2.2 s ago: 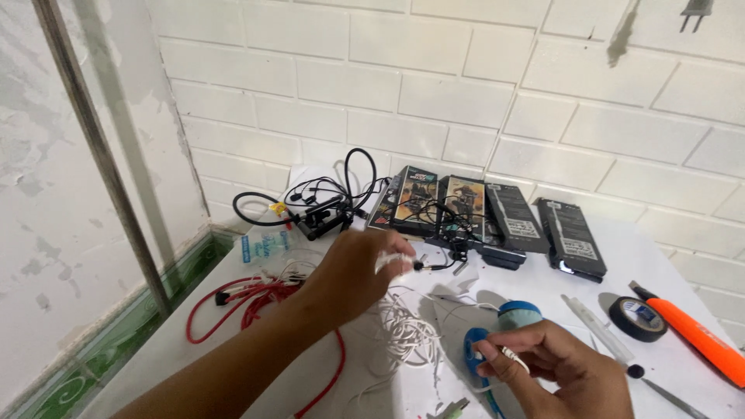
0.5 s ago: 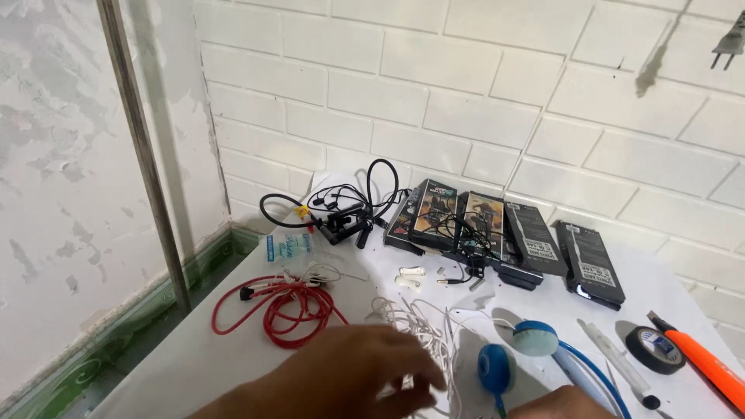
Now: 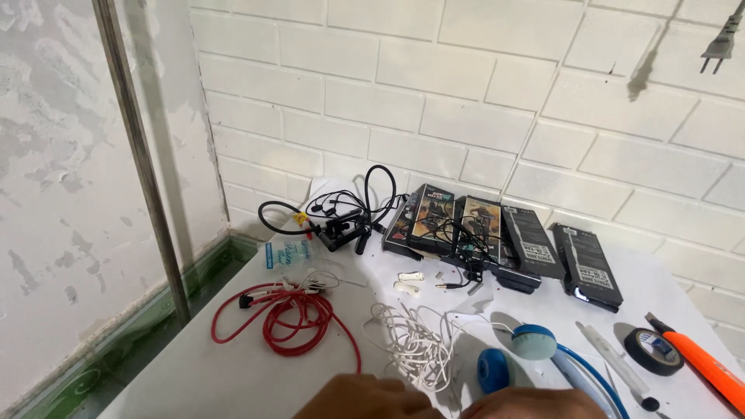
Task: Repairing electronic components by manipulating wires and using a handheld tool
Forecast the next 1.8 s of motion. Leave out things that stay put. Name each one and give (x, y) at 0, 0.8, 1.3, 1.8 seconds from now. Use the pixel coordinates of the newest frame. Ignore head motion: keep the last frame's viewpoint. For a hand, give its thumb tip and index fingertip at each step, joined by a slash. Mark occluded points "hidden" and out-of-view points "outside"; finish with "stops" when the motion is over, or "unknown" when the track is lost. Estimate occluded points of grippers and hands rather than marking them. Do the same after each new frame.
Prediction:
left hand: outside/(435, 416) outside/(420, 414) (386, 404)/(404, 404) (385, 414)/(356, 418)

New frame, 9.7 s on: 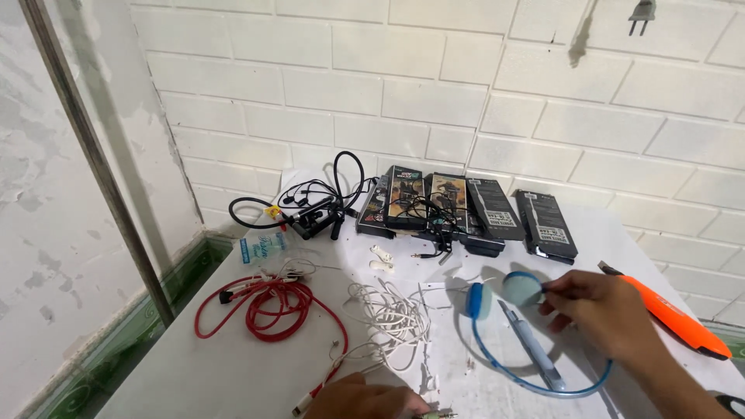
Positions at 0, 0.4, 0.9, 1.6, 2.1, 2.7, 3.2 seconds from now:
small round black cap: (601, 339) (601, 339) (601, 339) (597, 339) (593, 329) (589, 318) (589, 318)
right hand: (551, 296)/(545, 295) (545, 302)/(542, 300) (618, 282)/(618, 276) (595, 346)/(595, 335) (599, 321)/(596, 304) (617, 286)/(617, 276) (563, 288)/(560, 267)

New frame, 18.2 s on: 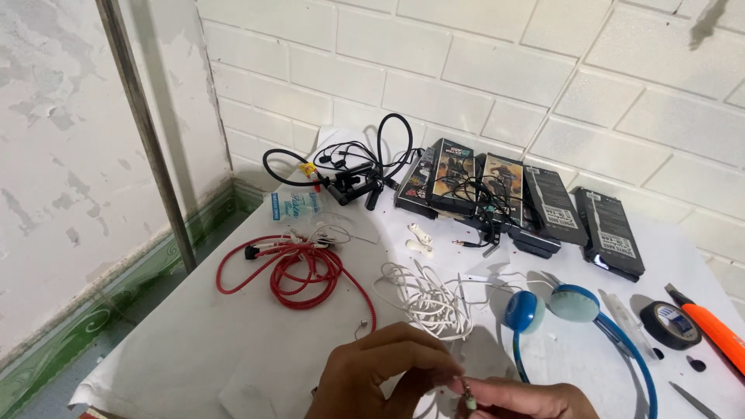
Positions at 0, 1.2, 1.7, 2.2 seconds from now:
left hand: (450, 369)/(463, 364) (460, 395)/(462, 380) (459, 383)/(471, 366) (467, 410)/(481, 365)

